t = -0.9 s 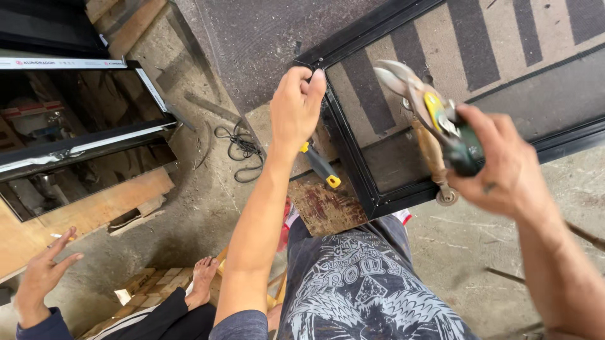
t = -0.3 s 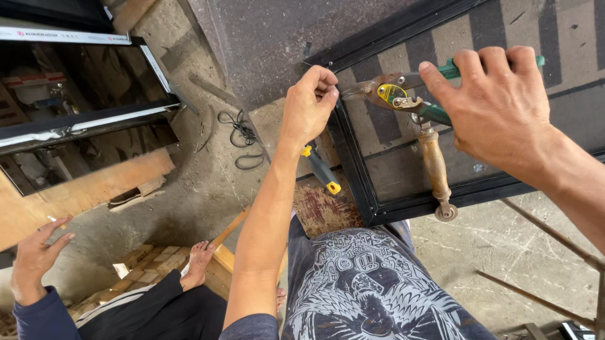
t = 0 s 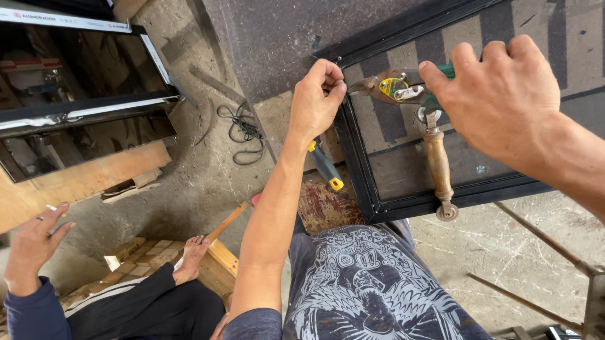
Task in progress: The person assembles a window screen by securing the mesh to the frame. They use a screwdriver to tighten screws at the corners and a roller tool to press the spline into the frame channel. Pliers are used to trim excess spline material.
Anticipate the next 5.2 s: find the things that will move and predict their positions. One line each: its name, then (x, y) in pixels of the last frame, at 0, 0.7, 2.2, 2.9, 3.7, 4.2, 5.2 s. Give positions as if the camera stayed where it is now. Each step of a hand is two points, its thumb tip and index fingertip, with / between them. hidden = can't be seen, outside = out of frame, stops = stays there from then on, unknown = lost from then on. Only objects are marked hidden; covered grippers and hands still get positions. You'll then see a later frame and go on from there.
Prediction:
green-handled tin snips: (411, 92) (427, 113) (461, 166) (313, 136) (318, 19) (269, 37) (269, 37)
wooden-handled spline roller: (438, 162) (438, 162) (438, 162) (438, 162) (349, 109) (334, 132) hidden
black-framed window screen: (473, 142) (473, 142) (473, 142) (473, 142) (473, 142) (576, 100) outside
left hand: (341, 86)/(335, 82) (355, 94)/(348, 95) (354, 166)/(355, 154) (302, 175)/(296, 166) (304, 50)/(302, 24) (376, 75)/(367, 44) (337, 108)/(319, 117)
right hand: (466, 99)/(431, 64) (481, 137)/(440, 89) (520, 218)/(492, 166) (391, 222)/(400, 206) (344, 139)/(357, 119) (480, 201)/(501, 200) (528, 210)/(505, 201)

